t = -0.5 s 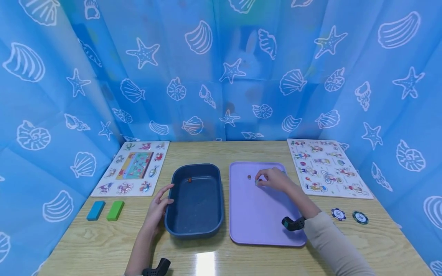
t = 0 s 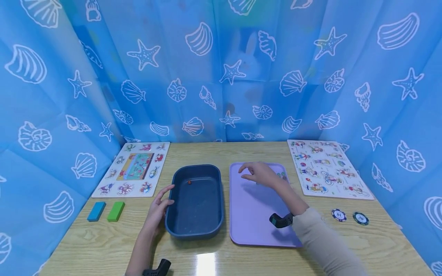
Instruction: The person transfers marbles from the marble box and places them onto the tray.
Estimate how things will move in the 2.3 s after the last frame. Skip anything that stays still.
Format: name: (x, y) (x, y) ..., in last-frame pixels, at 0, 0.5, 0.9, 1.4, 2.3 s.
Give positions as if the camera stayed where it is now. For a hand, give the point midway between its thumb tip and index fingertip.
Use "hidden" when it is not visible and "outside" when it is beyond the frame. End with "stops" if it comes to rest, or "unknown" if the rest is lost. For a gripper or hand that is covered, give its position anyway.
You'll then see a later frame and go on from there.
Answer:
red glass marble: (189, 182) (189, 182) (187, 185) (184, 187) (251, 182)
right hand: (243, 173) (196, 170) (187, 184) (188, 186) (253, 180)

